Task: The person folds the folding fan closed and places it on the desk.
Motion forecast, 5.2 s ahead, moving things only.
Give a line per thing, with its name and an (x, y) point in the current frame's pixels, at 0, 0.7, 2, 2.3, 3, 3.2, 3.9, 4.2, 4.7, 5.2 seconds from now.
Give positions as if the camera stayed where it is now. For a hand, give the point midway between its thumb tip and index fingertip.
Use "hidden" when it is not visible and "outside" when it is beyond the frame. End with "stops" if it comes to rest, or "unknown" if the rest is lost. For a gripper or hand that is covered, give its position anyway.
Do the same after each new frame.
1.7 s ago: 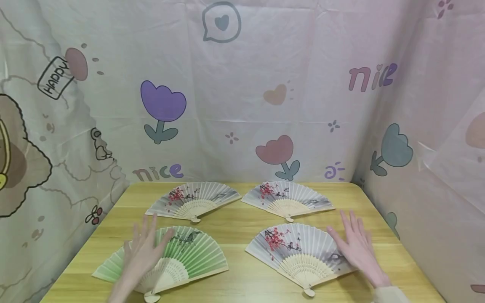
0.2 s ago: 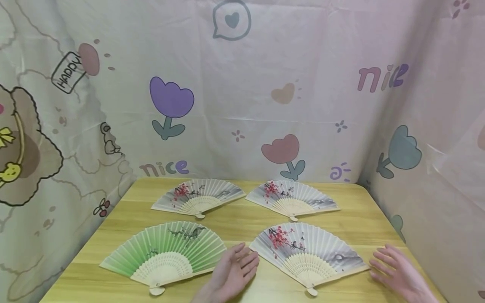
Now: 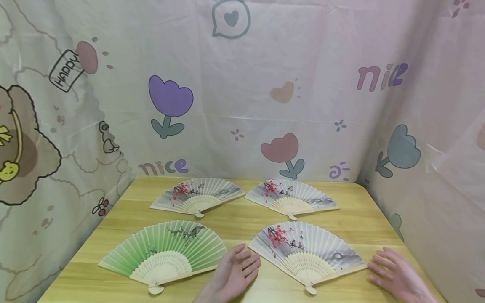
grey folding fan with red blossoms: (305, 254) (305, 253) (304, 252) (303, 251) (299, 249) (297, 248) (292, 247) (288, 241) (282, 236) (275, 232)
left hand: (243, 253) (248, 251) (256, 251) (256, 252) (260, 249) (263, 248) (260, 245) (260, 240) (255, 235) (252, 229)
right hand: (379, 250) (372, 252) (351, 250) (344, 250) (335, 246) (333, 247) (323, 244) (307, 251) (291, 255) (279, 261)

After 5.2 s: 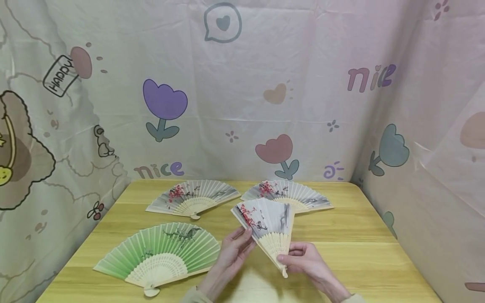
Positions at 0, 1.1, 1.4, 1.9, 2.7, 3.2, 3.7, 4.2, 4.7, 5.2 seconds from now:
grey folding fan with red blossoms: (270, 231) (263, 237) (262, 239) (261, 243) (262, 244) (263, 246) (264, 247) (265, 244) (273, 243) (290, 246)
left hand: (247, 229) (249, 229) (249, 228) (248, 225) (252, 225) (255, 228) (256, 228) (258, 227) (266, 228) (283, 231)
right hand: (274, 260) (264, 268) (264, 271) (263, 273) (263, 274) (263, 276) (265, 272) (264, 269) (274, 264) (292, 262)

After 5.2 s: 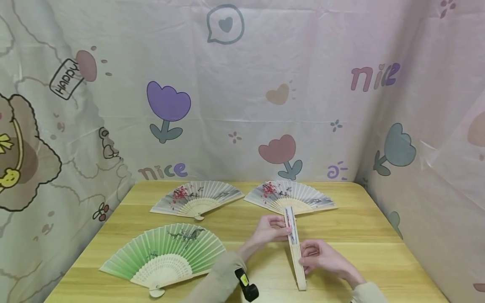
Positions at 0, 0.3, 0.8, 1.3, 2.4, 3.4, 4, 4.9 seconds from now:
grey folding fan with red blossoms: (295, 247) (303, 247) (311, 252) (314, 254) stops
left hand: (287, 231) (293, 231) (301, 236) (304, 241) (303, 243) (299, 241) (292, 233) (273, 217)
right hand: (297, 263) (305, 263) (313, 266) (316, 268) (315, 266) (312, 260) (308, 243) unknown

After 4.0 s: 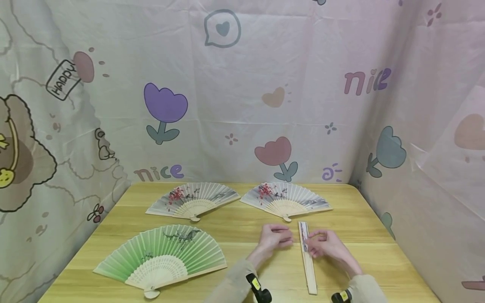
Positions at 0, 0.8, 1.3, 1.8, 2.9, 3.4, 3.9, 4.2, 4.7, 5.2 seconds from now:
grey folding fan with red blossoms: (286, 200) (286, 200) (286, 200) (285, 200) (282, 198) (277, 199) (274, 200) (273, 204) (268, 210) (264, 216)
left hand: (287, 234) (269, 217) (266, 215) (267, 215) (259, 210) (257, 210) (257, 213) (256, 217) (253, 221) (249, 218)

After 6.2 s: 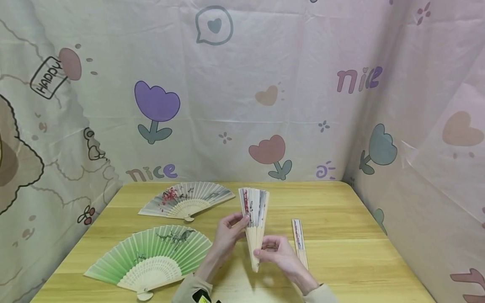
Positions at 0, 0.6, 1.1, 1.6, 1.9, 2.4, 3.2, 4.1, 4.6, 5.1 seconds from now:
grey folding fan with red blossoms: (255, 226) (254, 229) (255, 228) (253, 231) (253, 231) (252, 232) (252, 235) stops

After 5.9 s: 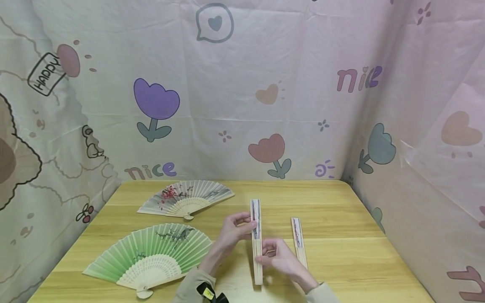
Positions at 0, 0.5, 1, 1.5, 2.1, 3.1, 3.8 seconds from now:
grey folding fan with red blossoms: (257, 240) (266, 242) (275, 245) (278, 250) stops
left hand: (252, 223) (260, 227) (268, 232) (270, 236) (271, 237) (273, 240) (269, 238)
right hand: (253, 262) (264, 259) (275, 265) (279, 267) (282, 267) (281, 266) (281, 261)

